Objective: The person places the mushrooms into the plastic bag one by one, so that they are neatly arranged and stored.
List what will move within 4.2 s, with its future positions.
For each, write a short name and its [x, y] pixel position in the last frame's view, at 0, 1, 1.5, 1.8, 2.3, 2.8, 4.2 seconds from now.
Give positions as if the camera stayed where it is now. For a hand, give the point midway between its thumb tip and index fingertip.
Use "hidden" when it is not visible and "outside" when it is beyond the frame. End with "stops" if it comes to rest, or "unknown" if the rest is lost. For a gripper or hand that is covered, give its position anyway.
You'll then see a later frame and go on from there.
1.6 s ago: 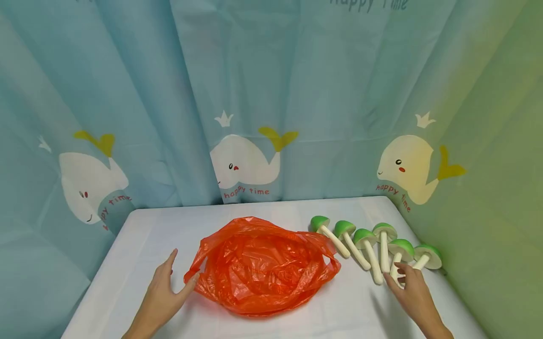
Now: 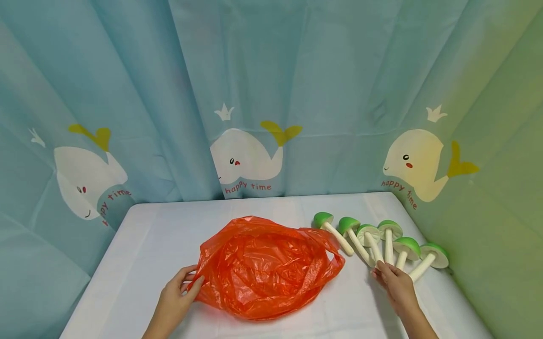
green-capped toy mushroom: [373, 245] [331, 227] [274, 265] [254, 269] [237, 250] [231, 256] [226, 267]
right hand: [377, 264] [336, 261] [286, 293] [265, 289] [238, 272] [229, 279] [234, 288]

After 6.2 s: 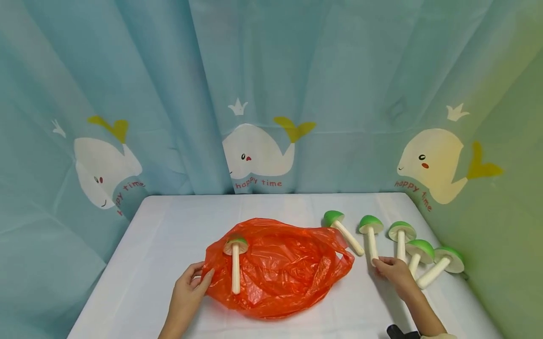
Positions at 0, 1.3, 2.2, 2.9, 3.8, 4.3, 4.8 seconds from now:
green-capped toy mushroom: [372, 237] [364, 224] [297, 246] [266, 250] [259, 253] [260, 257] [260, 259]
right hand: [376, 263] [368, 244] [307, 270] [268, 272] [259, 278] [259, 283] [266, 275]

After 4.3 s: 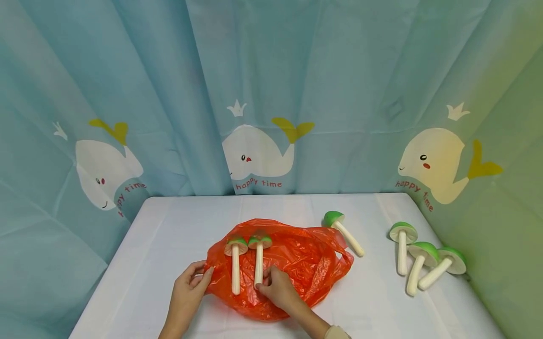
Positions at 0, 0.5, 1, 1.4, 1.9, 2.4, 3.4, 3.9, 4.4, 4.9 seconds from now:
green-capped toy mushroom: [343, 231] [343, 231] [343, 231] [343, 231] [343, 231] [343, 230] [344, 222] [360, 214] [364, 218] [365, 218]
right hand: [258, 284] [266, 276] [323, 247] [362, 246] [364, 254] [362, 254] [359, 245] [368, 238] [371, 239] [373, 237]

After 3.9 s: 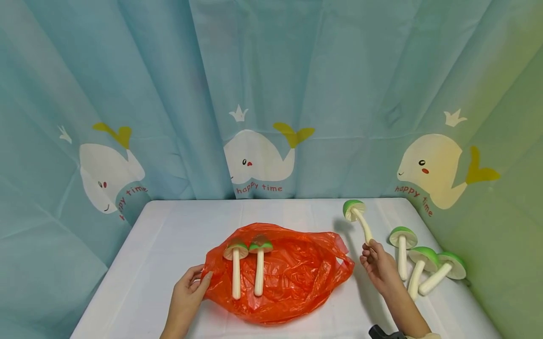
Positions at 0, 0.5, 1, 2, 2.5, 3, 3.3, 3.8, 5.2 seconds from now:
green-capped toy mushroom: [360, 218] [364, 222] [365, 222] [350, 217] [342, 217] [327, 221] [320, 227] [304, 243] [300, 264]
right hand: [368, 242] [371, 243] [374, 241] [364, 240] [357, 241] [344, 247] [337, 257] [323, 276] [310, 297]

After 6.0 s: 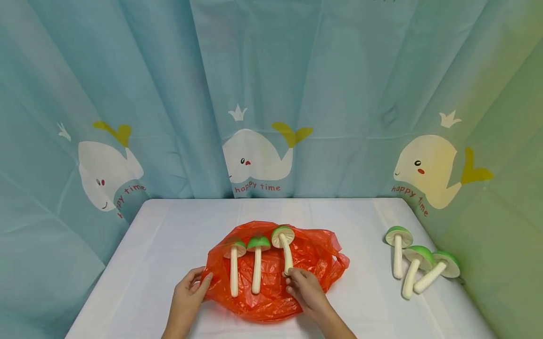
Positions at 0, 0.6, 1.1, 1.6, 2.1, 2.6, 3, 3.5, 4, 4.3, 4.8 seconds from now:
right hand: [287, 270] [283, 276] [283, 281] [283, 284] [298, 277] [355, 271] [403, 284] [410, 294] [406, 292] [406, 286] [409, 274]

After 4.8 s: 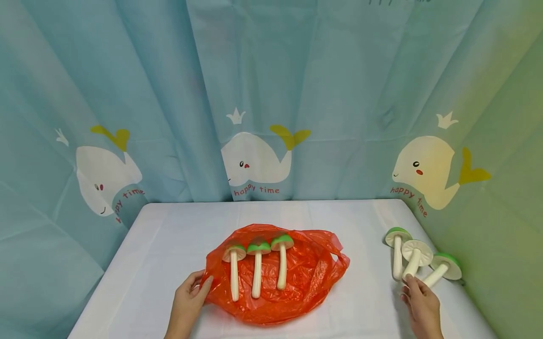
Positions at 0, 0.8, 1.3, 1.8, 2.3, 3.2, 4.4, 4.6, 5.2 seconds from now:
green-capped toy mushroom: [414, 261] [404, 249] [401, 240] [385, 234] [358, 232] [305, 263] [307, 248] [305, 250] [302, 254]
right hand: [409, 275] [404, 268] [398, 264] [385, 262] [359, 263] [311, 293] [307, 269] [304, 271] [300, 275]

